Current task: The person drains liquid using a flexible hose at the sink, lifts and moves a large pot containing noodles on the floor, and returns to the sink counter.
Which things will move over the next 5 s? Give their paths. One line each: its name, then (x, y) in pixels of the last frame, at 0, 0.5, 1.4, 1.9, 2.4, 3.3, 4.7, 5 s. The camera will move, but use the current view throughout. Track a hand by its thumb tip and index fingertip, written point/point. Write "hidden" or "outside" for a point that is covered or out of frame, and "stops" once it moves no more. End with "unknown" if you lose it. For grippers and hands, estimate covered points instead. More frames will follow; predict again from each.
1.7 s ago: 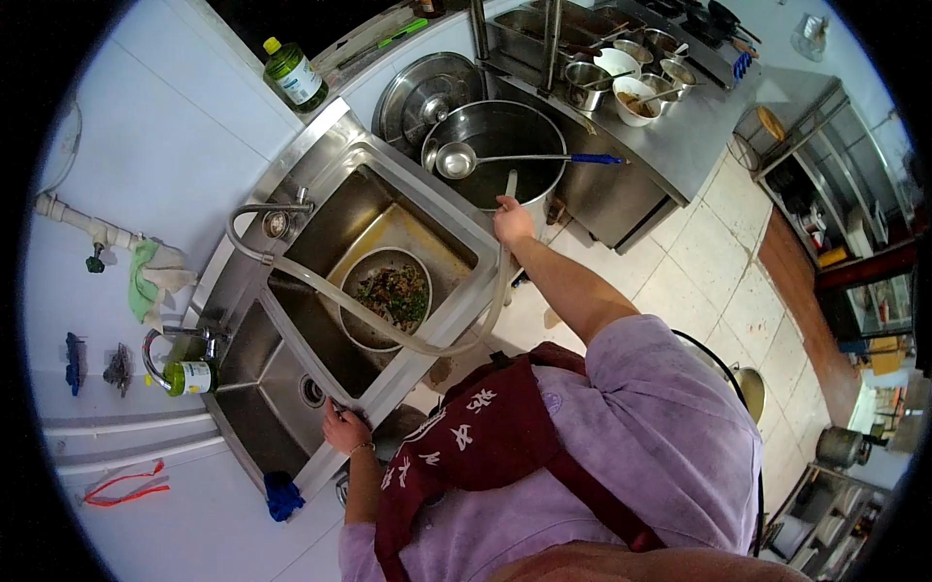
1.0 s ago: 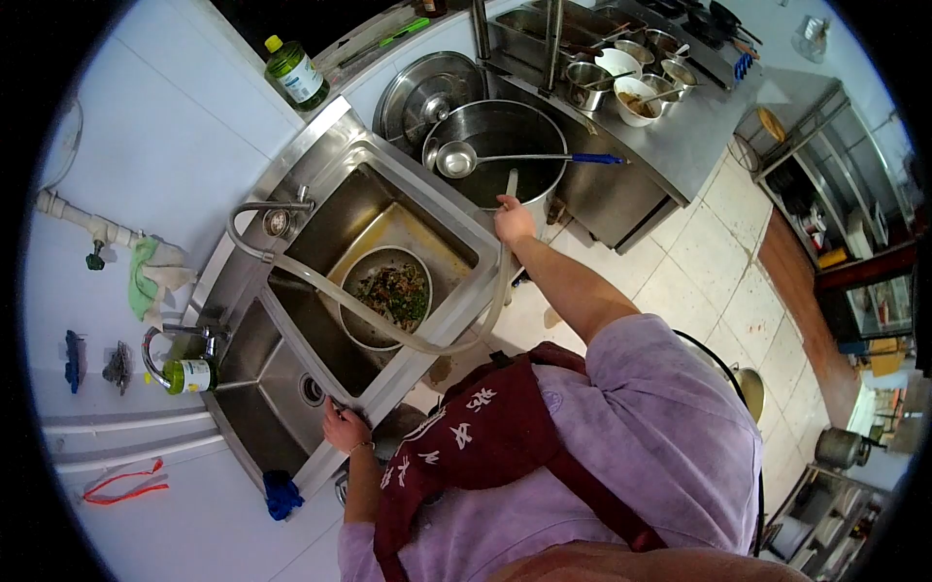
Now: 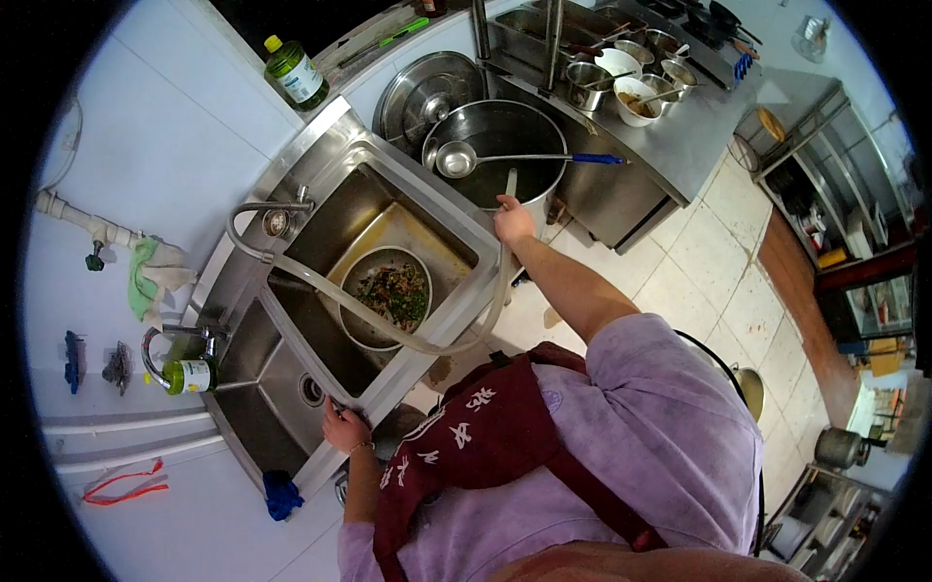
translucent flexible hose: (460, 348) (460, 347) (460, 348) (461, 347) (468, 345) (491, 329) (464, 345) (461, 348)

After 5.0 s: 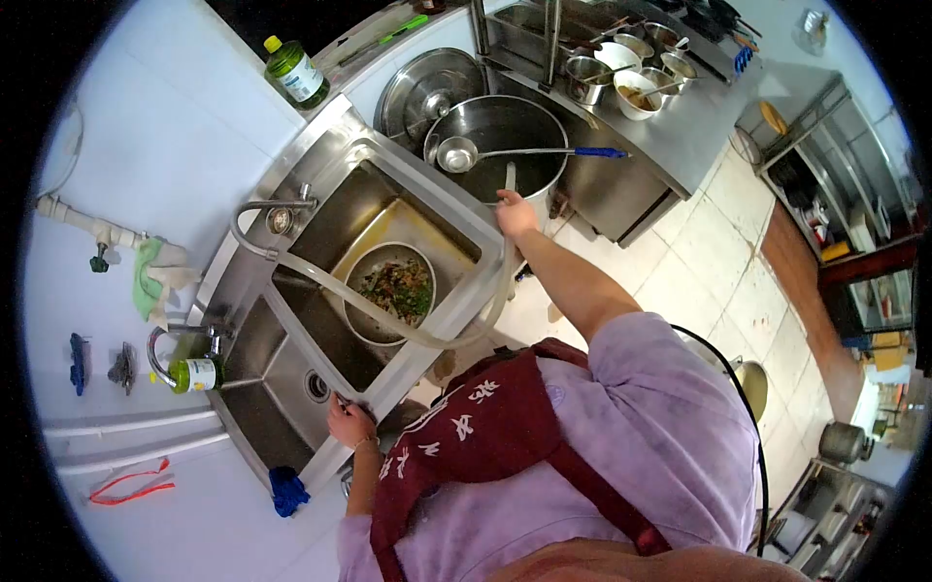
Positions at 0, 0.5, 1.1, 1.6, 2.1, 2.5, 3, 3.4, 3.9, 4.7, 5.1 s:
translucent flexible hose: (465, 342) (461, 341) (539, 235) stops
metal pot of noodles: (750, 388) (750, 388) (750, 388) (750, 388) (750, 388) (750, 388) (750, 388) (750, 388) (738, 398) (733, 375) (685, 338)
left hand: (348, 407)/(333, 393) (347, 407)/(330, 398) (340, 372)/(321, 357) (440, 321)/(437, 295) (668, 358)/(673, 344) (692, 345)/(695, 336) (742, 355)/(740, 348) (756, 365)/(754, 359) (746, 371)/(743, 357) (723, 346)/(709, 344) (657, 302)/(645, 315)
right hand: (502, 202)/(501, 194) (505, 205)/(517, 191) (591, 271)/(603, 266) (669, 414)/(666, 419) (699, 432)/(694, 434) (709, 429)/(702, 433) (740, 434)/(734, 435) (759, 432)/(757, 439) (751, 428)/(753, 434) (751, 397)/(750, 404) (714, 350)/(715, 358)

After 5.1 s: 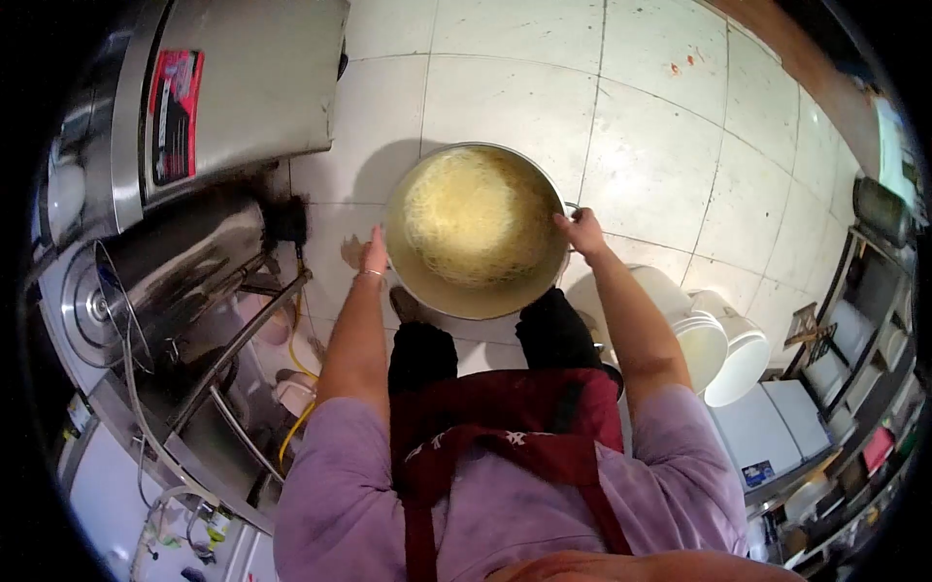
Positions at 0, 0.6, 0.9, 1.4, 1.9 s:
metal pot of noodles: (476, 230) (375, 245) (369, 252) stops
left hand: (376, 223)/(387, 241) (298, 246)/(311, 260) (293, 294)/(286, 287) (190, 474)/(182, 457) (184, 528)/(175, 519)
right hand: (555, 217)/(576, 216) (433, 230)/(459, 226) (474, 261)/(495, 240) (433, 415)/(446, 405) (499, 432)/(504, 421)

